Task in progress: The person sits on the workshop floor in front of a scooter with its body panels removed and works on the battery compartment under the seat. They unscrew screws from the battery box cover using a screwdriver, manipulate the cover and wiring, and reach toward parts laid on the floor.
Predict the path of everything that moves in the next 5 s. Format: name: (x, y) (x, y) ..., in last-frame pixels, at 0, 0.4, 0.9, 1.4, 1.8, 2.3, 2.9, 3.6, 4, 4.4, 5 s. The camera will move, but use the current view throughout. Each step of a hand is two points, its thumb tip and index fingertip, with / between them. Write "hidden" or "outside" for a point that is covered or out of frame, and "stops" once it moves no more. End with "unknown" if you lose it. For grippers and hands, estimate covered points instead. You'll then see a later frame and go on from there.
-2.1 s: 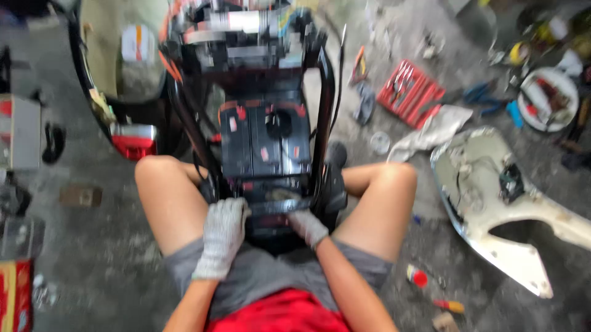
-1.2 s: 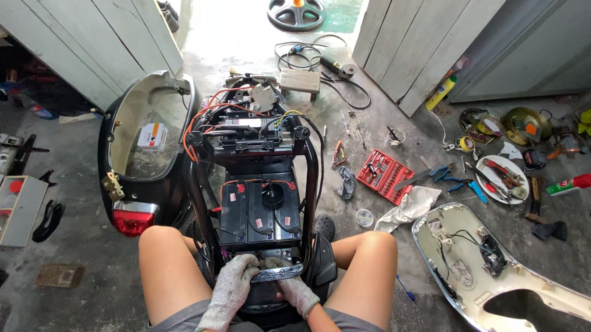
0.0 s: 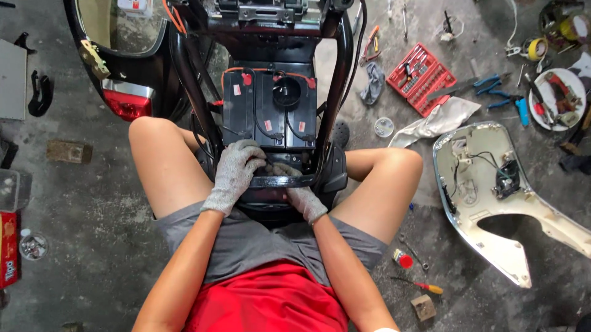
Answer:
left hand: (262, 162)/(261, 158) (265, 164)/(265, 158) (263, 164)/(262, 156) (259, 161)/(263, 154) (261, 162)/(263, 157) (259, 164)/(258, 159) (266, 159)/(268, 152) (268, 162)/(261, 159) (264, 162)/(263, 157) (268, 160)/(265, 153) (188, 190)/(184, 199)

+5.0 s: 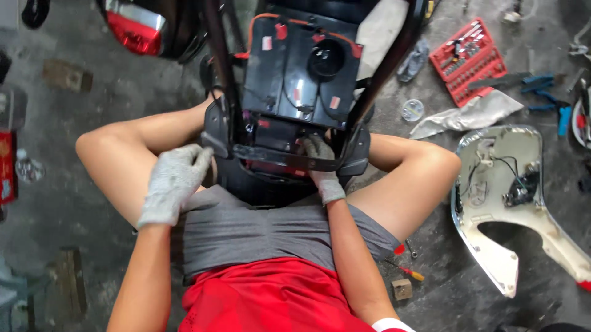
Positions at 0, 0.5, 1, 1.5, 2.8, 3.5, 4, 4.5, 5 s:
yellow and black handled screwdriver: hidden hidden hidden (195, 195) (311, 160) (311, 150) (313, 151) (314, 149) (319, 147)
left hand: (211, 150)/(205, 158) (261, 209)/(261, 211) (280, 210)/(279, 209) (234, 208)/(230, 188) (305, 172)/(303, 153) (311, 160)/(304, 143) (313, 162)/(306, 144) (309, 163)/(308, 146) (322, 139)/(299, 138)
right hand: (307, 144)/(304, 142) (307, 144)/(303, 144) (316, 143)/(311, 144) (322, 139)/(318, 141) (314, 147)/(312, 145) (314, 147)/(314, 148) stops

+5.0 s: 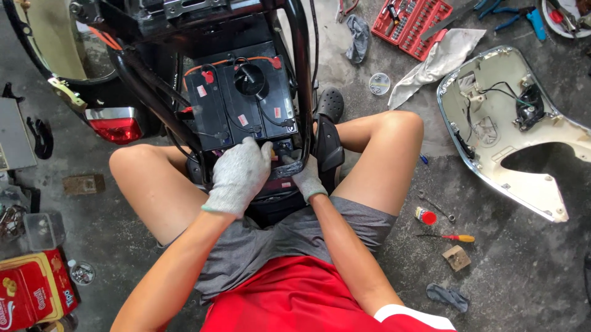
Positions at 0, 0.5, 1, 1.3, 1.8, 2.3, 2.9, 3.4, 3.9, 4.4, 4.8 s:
left hand: (269, 147)/(251, 154) (270, 149)/(272, 138) (280, 151)/(265, 150) (261, 154)/(266, 145) (260, 156)/(264, 150) (260, 159)/(260, 150) (258, 162)/(262, 152) (255, 160)/(258, 149) (256, 162)/(259, 149) (255, 162)/(257, 151) (254, 166)/(256, 155)
right hand: (284, 158)/(287, 159) (288, 157)/(293, 154) (289, 158)/(294, 151) (288, 158)/(292, 149) (285, 155)/(288, 148) (287, 182)/(290, 172) (274, 185)/(277, 172) (281, 182)/(284, 176) (290, 175)/(292, 174) (296, 166)/(295, 166) (288, 186)/(311, 162)

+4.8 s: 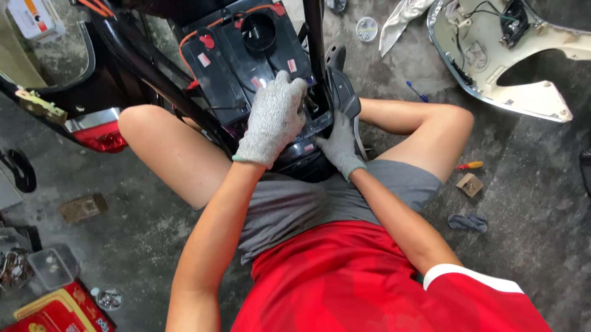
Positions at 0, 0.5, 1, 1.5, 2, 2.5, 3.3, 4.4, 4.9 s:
left hand: (298, 110)/(299, 97) (300, 110)/(297, 95) (313, 99)/(291, 103) (301, 118)/(311, 108) (305, 101)/(282, 108) (312, 102)/(288, 96) (300, 109)/(306, 102) (308, 125)/(309, 110) (306, 120)/(308, 112)
right hand: (317, 139)/(337, 108) (311, 133)/(337, 109) (305, 130)/(310, 121) (301, 126)/(304, 119) (307, 116)/(308, 121) (307, 118)/(304, 107) (307, 118)/(305, 109) (306, 120)/(306, 119) (305, 123)/(304, 111)

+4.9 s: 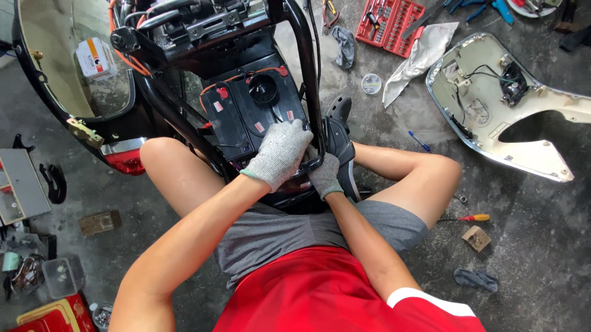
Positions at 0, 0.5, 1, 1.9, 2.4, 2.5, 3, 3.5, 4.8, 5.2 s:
yellow and black handled screwdriver: hidden hidden hidden (205, 172) (178, 191) (180, 191) (202, 185) (206, 185) (269, 149) (275, 147)
left hand: (300, 148)/(302, 141) (304, 149)/(300, 138) (306, 151)/(295, 150) (190, 189)/(197, 185) (155, 216)/(170, 208) (158, 215)/(171, 210) (185, 202)/(190, 194) (192, 205)/(192, 195) (275, 161)/(263, 153) (281, 160)/(268, 154)
right hand: (304, 153)/(304, 143) (305, 153)/(305, 145) (304, 158)/(310, 155) (289, 177)/(282, 167) (293, 171)/(292, 165) (296, 168)/(291, 160) (301, 175)/(301, 170) (303, 167)/(305, 160) (300, 156)/(317, 135) (298, 154)/(319, 133)

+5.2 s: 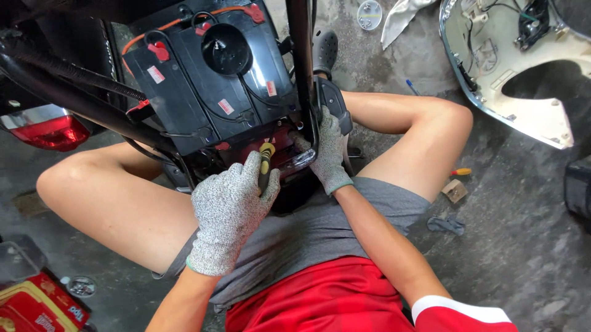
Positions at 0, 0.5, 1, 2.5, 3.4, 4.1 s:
left hand: (276, 173)/(256, 163) (278, 172)/(258, 159) (278, 172)/(256, 159) (271, 164)/(251, 150) (262, 162)/(247, 152) (260, 163)/(248, 154)
right hand: (292, 136)/(320, 107) (292, 135)/(323, 106) (294, 133)/(320, 106) (292, 136)/(322, 111) (303, 134)/(328, 108) (266, 176)/(260, 163)

